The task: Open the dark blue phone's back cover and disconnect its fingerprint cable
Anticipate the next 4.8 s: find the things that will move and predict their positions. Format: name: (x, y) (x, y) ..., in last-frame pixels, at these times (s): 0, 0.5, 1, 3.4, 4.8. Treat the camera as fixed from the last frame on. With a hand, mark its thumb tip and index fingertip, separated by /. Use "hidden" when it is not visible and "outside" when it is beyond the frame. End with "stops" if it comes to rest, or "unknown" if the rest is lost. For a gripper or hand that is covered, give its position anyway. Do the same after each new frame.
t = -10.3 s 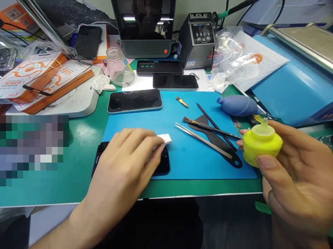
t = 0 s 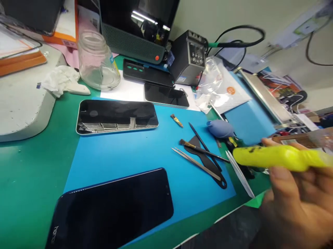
dark blue phone: (112, 211) (112, 211) (112, 211) hidden (159, 190)
yellow squeeze bottle: (276, 157) (221, 124) (220, 118) stops
right hand: (256, 154)/(290, 138) (222, 130)/(227, 115) (196, 162)/(195, 152) (207, 160)/(197, 143) (209, 160)/(202, 138)

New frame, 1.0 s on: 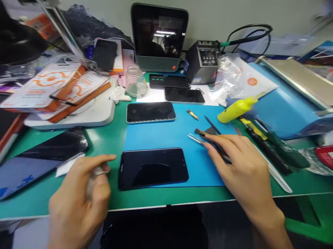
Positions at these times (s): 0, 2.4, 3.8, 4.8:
dark blue phone: (153, 168) hidden (178, 166) (178, 167)
blue phone back cover: hidden hidden (179, 165) (156, 135)
white cleaning wipe: (95, 178) hidden hidden (109, 162)
right hand: (209, 146)/(207, 138) (218, 144)/(210, 131) (221, 144)/(214, 127) (223, 143)/(217, 125)

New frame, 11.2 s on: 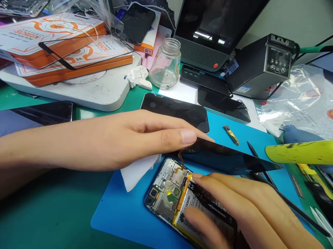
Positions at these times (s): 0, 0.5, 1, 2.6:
dark blue phone: hidden hidden (197, 215) (208, 240)
blue phone back cover: (224, 158) (226, 160) (229, 161) (222, 170)
white cleaning wipe: (138, 172) (134, 165) (134, 163) (129, 169)
left hand: (209, 134)/(225, 141) (190, 139)/(175, 150) (192, 142)/(168, 160) (194, 151)/(141, 148)

